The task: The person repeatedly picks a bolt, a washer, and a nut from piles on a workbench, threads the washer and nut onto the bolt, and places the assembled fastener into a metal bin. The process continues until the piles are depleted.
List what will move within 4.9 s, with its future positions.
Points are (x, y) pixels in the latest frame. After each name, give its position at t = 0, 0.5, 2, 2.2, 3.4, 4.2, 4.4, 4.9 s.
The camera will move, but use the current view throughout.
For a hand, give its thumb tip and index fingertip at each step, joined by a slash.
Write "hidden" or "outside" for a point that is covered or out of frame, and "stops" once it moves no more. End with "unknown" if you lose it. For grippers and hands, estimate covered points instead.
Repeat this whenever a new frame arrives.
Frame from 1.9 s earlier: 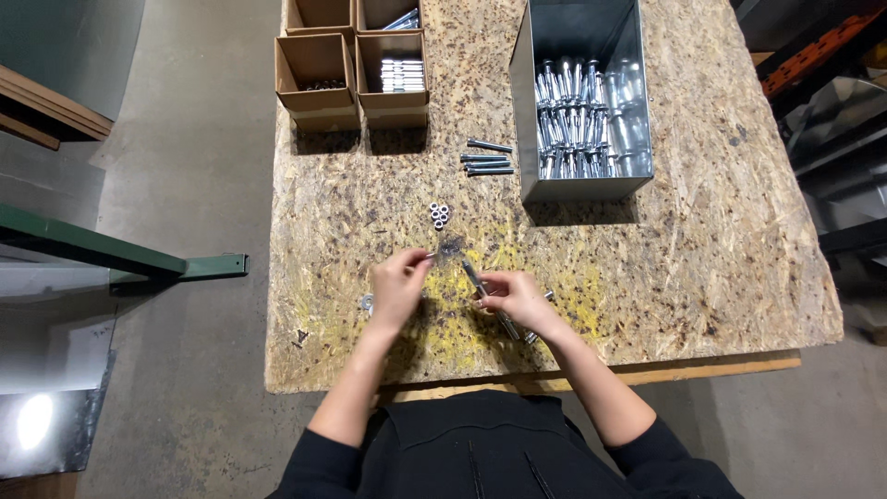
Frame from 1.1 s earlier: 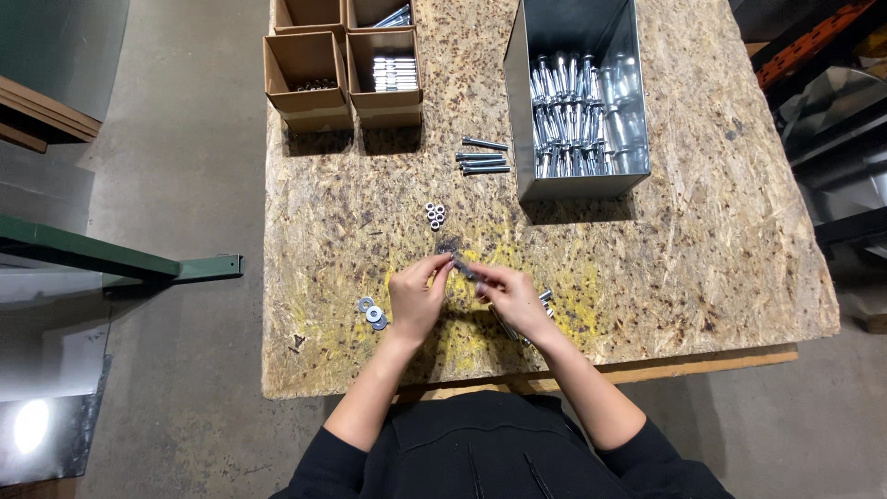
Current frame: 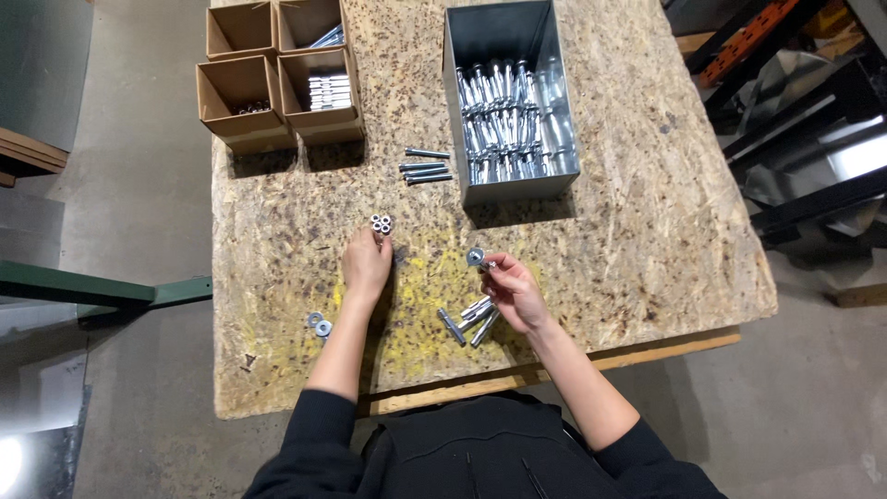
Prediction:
sleeved steel bolt: (484, 263) (512, 252) (526, 243) stops
steel hex nut: (377, 233) (500, 251) (522, 239) (519, 246) (514, 248) (505, 246) (508, 248) (516, 245)
left hand: (387, 240)/(376, 242) (505, 248)/(503, 246) (525, 243)/(518, 233) (521, 244)/(514, 243) (517, 247)/(510, 242) (514, 250)/(518, 237) (508, 246)/(503, 249) (517, 249)/(521, 237)
right hand: (491, 270)/(486, 261) (520, 253)/(515, 244) (534, 244)/(527, 239) (536, 247)/(529, 242) (537, 247)/(531, 245) (533, 245)/(526, 241) stops

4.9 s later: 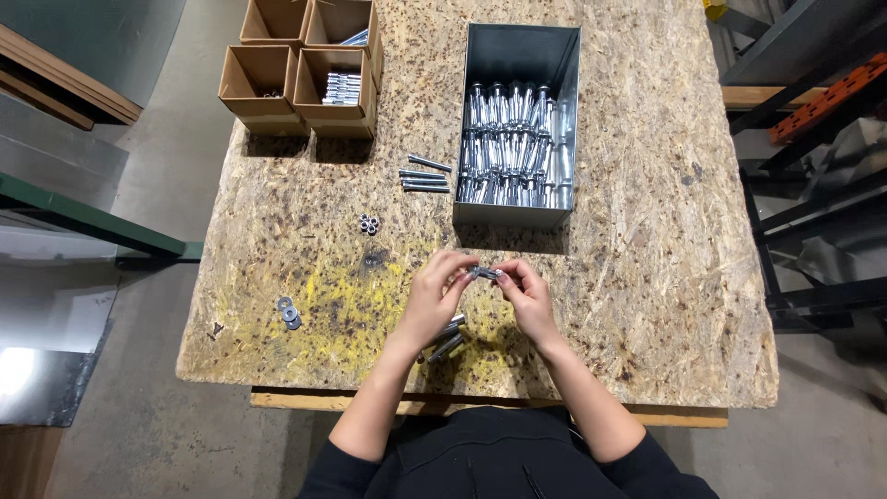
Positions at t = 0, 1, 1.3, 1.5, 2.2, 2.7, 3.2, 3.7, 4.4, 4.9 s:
sleeved steel bolt: (485, 273) (475, 287) (490, 271) (512, 206) (488, 102) hidden hidden hidden hidden hidden
steel bolt: (430, 164) (430, 164) (430, 164) (430, 164) (430, 164) (430, 164) (430, 164) (432, 163) (398, 173) (430, 304)
left hand: (476, 275)/(482, 264) (469, 277)/(459, 290) (487, 269)/(475, 276) (457, 257)/(461, 266) (403, 272)/(411, 278) (411, 271)/(416, 279) (409, 207)/(411, 192) (418, 159)/(429, 151) (393, 190)/(391, 181) (442, 312)/(435, 301)
right hand: (500, 275)/(494, 268) (482, 298)/(470, 284) (493, 285)/(476, 245) (513, 220)/(502, 185) (482, 101)/(487, 80) (501, 81)/(497, 74) (491, 257)/(482, 248) (501, 289)/(494, 280) (481, 290)/(475, 284) (450, 307)/(442, 300)

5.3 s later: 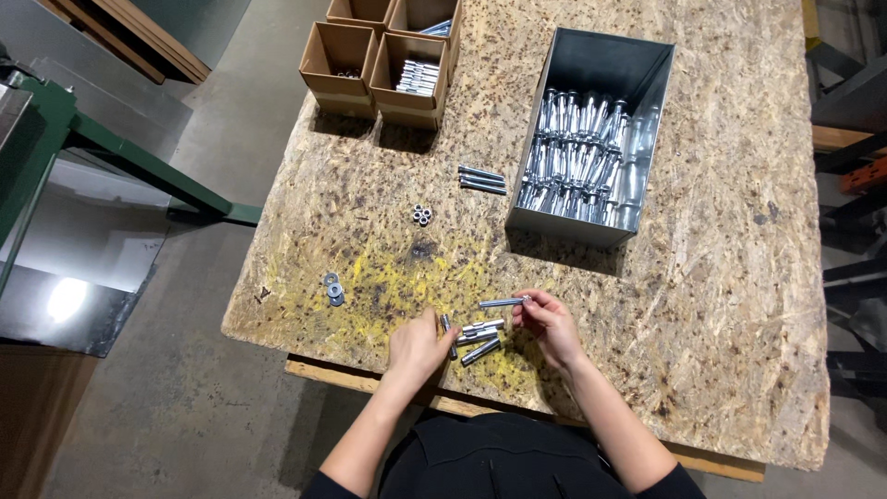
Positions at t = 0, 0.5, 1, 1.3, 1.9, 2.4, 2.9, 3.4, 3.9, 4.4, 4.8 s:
steel bolt: (503, 302) (510, 293) (516, 290) (518, 289) (499, 292) (494, 289) (477, 284) (488, 272) (500, 273) stops
steel anchor sleeve: (448, 334) (444, 303) (463, 283) (470, 285) (496, 292) (493, 289) (476, 284) (486, 272) (499, 273) stops
flat steel washer: (334, 291) (334, 291) (334, 291) (334, 291) (334, 291) (342, 289) (390, 272) (465, 266) (483, 268) stops
steel hex nut: hidden hidden hidden hidden hidden hidden hidden hidden (423, 212) (433, 233) (475, 263)
left hand: (460, 335)/(436, 334) (447, 300)/(440, 298) (452, 286)/(442, 277) (459, 289)/(448, 282) (460, 303)/(445, 274) (357, 292)/(344, 285) (391, 274)/(389, 273) (467, 273)/(467, 275) (430, 217)/(428, 210) (444, 239)/(440, 232) (478, 273)/(479, 262)
right hand: (526, 303)/(517, 294) (535, 295)/(527, 287) (543, 293)/(535, 283) (546, 294)/(538, 284) (521, 295)/(513, 286) (514, 292)/(507, 286) (499, 287)/(491, 278) (508, 277)/(500, 267) (520, 279)/(511, 270) (521, 279)/(511, 272) (526, 277)/(517, 268)

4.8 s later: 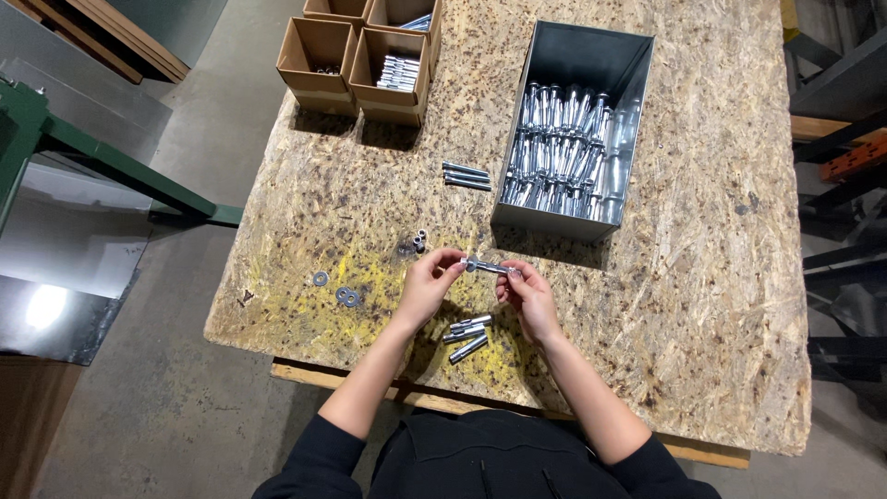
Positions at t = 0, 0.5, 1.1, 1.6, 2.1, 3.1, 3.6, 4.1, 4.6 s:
steel bolt: (488, 268) (498, 274) (495, 276) (504, 273) (511, 275) (512, 187) (571, 99) hidden hidden
steel anchor sleeve: (488, 268) (498, 274) (495, 276) (504, 273) (511, 275) hidden hidden hidden hidden
steel hex nut: (462, 261) (470, 274) (476, 275) (482, 270) (485, 272) hidden hidden hidden hidden
left hand: (465, 270)/(465, 259) (473, 274)/(473, 284) (478, 271)/(475, 271) (482, 274)/(488, 262) (483, 268)/(489, 288) (505, 190)/(506, 192) (403, 251)/(413, 250) (407, 270)/(415, 271) (463, 192)/(469, 175)
right hand: (512, 273)/(504, 264) (520, 276)/(512, 267) (516, 280)/(510, 272) (526, 279)/(520, 271) (533, 277)/(526, 269) (514, 191)/(502, 171) (571, 93)/(568, 83) (587, 72)/(583, 64) (512, 309)/(499, 298)

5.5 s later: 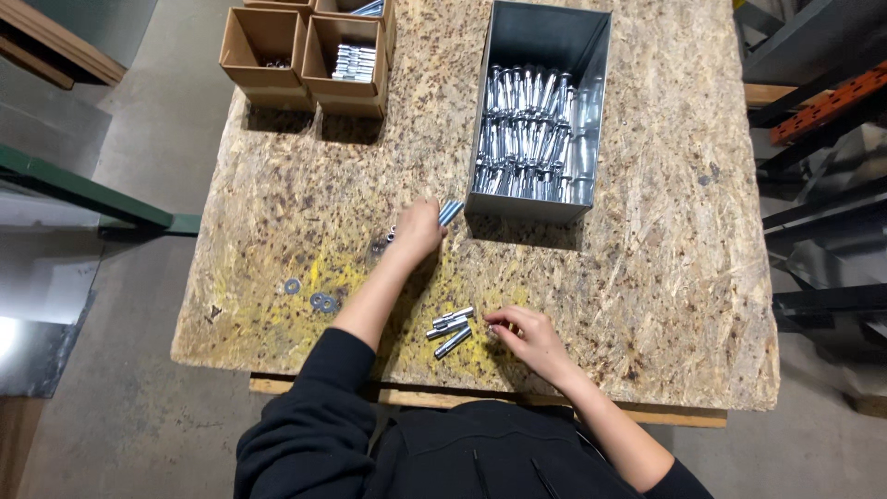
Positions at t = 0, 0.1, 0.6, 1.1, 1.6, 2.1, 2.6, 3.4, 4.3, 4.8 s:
steel bolt: (450, 216) (451, 228) (448, 246) (455, 264) (457, 282) (450, 277) (440, 282) (438, 274) (455, 258) (456, 258)
steel bolt: (446, 213) (447, 225) (444, 241) stops
steel bolt: (443, 209) (444, 222) (440, 239) (432, 245) stops
steel anchor sleeve: (453, 342) (453, 342) (450, 348) (494, 249) (471, 259) (451, 275) (440, 282) (437, 274) (454, 259) (456, 258)
flat steel washer: (327, 304) (327, 304) (327, 304) (327, 304) (327, 304) (327, 304) (324, 301) (417, 270) (444, 254) (446, 253)
left hand: (444, 235)/(433, 219) (445, 248)/(433, 233) (439, 253)/(427, 252) (446, 280)/(447, 278) (463, 294)/(463, 284) (458, 306)/(438, 291) (330, 312)/(316, 303) (418, 277)/(415, 275) (393, 247)/(384, 249) (394, 243)/(381, 244)
right hand: (494, 328)/(487, 324) (492, 330)/(485, 323) (460, 336)/(463, 334) (494, 261)/(492, 240) (470, 271)/(468, 256) (450, 290)/(447, 279) (447, 306)/(447, 290) (449, 285)/(440, 271) (466, 264)/(456, 256) (469, 262)/(459, 255)

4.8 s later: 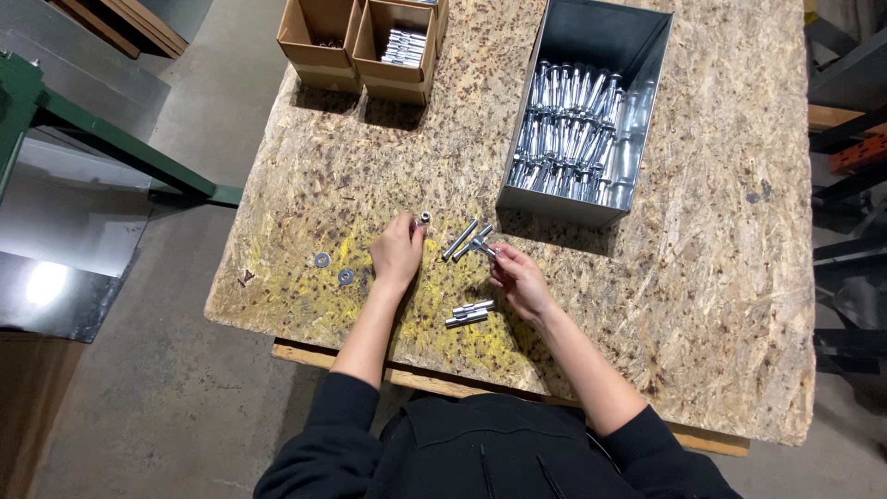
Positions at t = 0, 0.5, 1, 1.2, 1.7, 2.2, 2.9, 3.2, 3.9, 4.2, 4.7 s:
steel bolt: (486, 249) (475, 256) (475, 260) (479, 260) (483, 264) (486, 274) (485, 280) (489, 287) (612, 179) (594, 163) (585, 171)
steel anchor sleeve: (486, 249) (475, 256) (475, 260) (479, 260) (483, 264) (486, 274) (485, 280) (489, 287) hidden hidden hidden
steel hex nut: (417, 223) (455, 250) (456, 258) (462, 257) (467, 256) (469, 268) hidden hidden hidden hidden hidden
left hand: (426, 230)/(414, 229) (456, 250)/(468, 238) (456, 253)/(458, 266) (466, 255)/(468, 251) (472, 259)/(467, 262) (470, 273)/(476, 256) (471, 270)/(468, 287) (478, 271)/(471, 283) (487, 247)/(491, 249) (470, 239)/(474, 247) (450, 246)/(456, 251)
right hand: (499, 255)/(490, 247) (491, 259)/(482, 251) (491, 260)/(482, 253) (495, 261)/(486, 255) (498, 268)/(486, 264) (502, 275)/(490, 274) (500, 283)/(491, 284) (501, 289)/(497, 287) (612, 182)/(624, 137) (583, 176)/(588, 158) (574, 180)/(587, 161)

